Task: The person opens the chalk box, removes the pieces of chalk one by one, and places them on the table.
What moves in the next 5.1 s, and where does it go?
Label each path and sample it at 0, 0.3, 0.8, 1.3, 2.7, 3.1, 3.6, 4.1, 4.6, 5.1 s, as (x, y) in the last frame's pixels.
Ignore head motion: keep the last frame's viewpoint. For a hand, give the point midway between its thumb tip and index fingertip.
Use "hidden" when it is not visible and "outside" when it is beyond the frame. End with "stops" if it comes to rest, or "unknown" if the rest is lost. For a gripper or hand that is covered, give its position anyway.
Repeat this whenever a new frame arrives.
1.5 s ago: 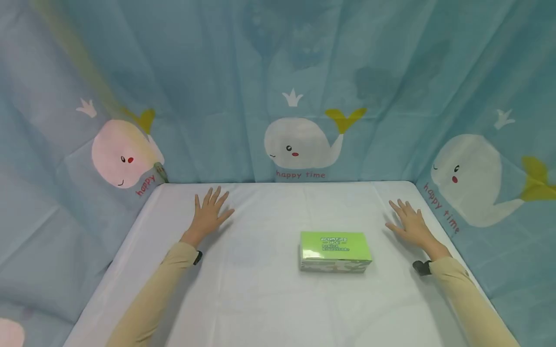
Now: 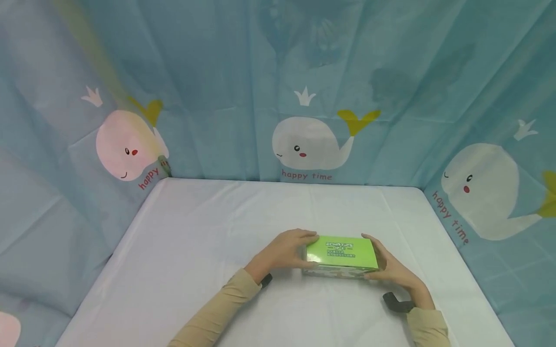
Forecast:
left hand: (314, 253) (315, 253) (315, 251) (316, 250) (314, 246) (314, 227) (309, 211) (308, 203) (305, 207) (304, 214)

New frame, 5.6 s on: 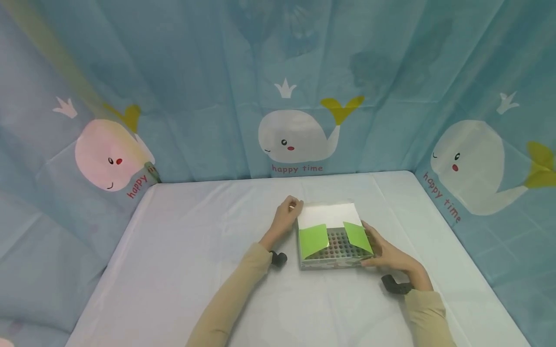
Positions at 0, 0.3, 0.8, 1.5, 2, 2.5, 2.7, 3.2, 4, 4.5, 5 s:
left hand: (296, 204) (306, 207) (322, 241) (287, 253) (294, 258) (294, 257) (294, 257) (299, 243) (310, 238) (316, 238) (316, 231)
right hand: (360, 244) (359, 235) (352, 233) (375, 241) (368, 255) (364, 253) (365, 252) (348, 242) (338, 242) stops

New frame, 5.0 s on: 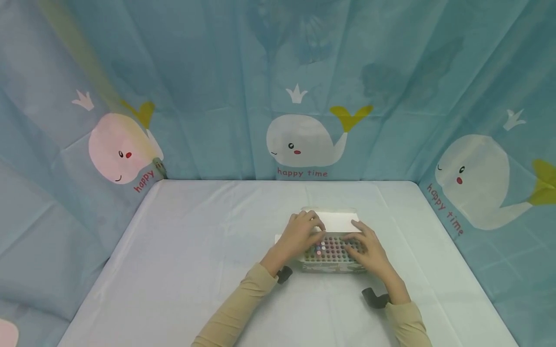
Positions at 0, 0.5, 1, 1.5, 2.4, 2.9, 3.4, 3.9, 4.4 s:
white chalk stick: (323, 235) (316, 230) (286, 233) (264, 242) (265, 253) stops
left hand: (320, 234) (309, 222) (278, 219) (258, 229) (256, 241) (264, 233) (309, 240) (318, 245) (319, 245)

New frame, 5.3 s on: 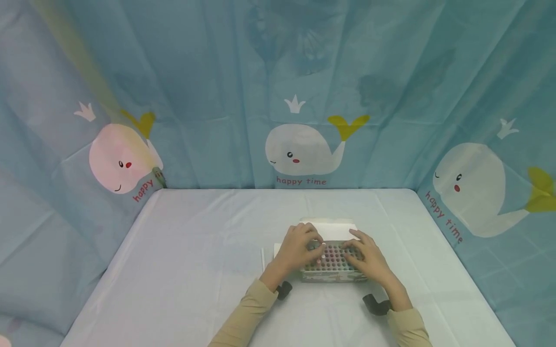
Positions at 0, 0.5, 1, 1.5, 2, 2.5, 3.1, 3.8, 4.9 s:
white chalk stick: (323, 246) (319, 244) (299, 239) (270, 248) (258, 259) stops
left hand: (318, 247) (311, 238) (288, 229) (262, 235) (250, 247) (250, 248) (294, 238) (321, 259) (319, 238)

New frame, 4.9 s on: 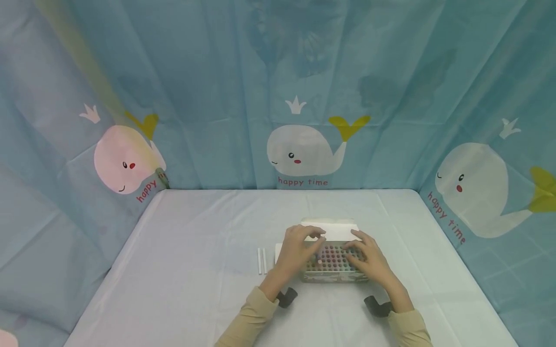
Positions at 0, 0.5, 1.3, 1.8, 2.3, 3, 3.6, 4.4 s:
white chalk stick: (321, 248) (297, 242) (253, 258) stops
pink chalk stick: (320, 262) (320, 262) (320, 262) (320, 262) (320, 262) (320, 262) (320, 261) (308, 250)
left hand: (319, 238) (293, 231) (250, 243) (249, 249) (264, 241) (316, 266) (318, 267) (305, 241)

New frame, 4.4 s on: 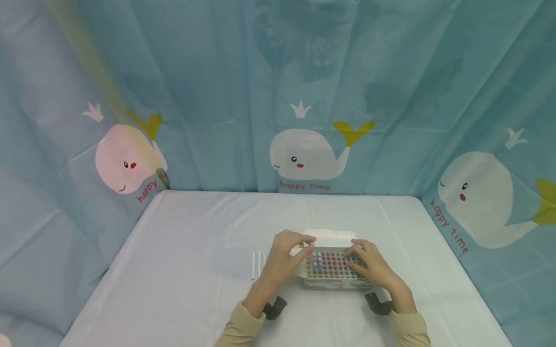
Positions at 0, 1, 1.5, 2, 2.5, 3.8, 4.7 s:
pink chalk stick: (310, 255) (243, 265) (248, 266) stops
teal green chalk stick: (320, 254) (320, 254) (320, 254) (320, 254) (320, 254) (320, 249) (264, 255)
left hand: (308, 247) (239, 250) (243, 253) (258, 242) (303, 251) (317, 242) (262, 239)

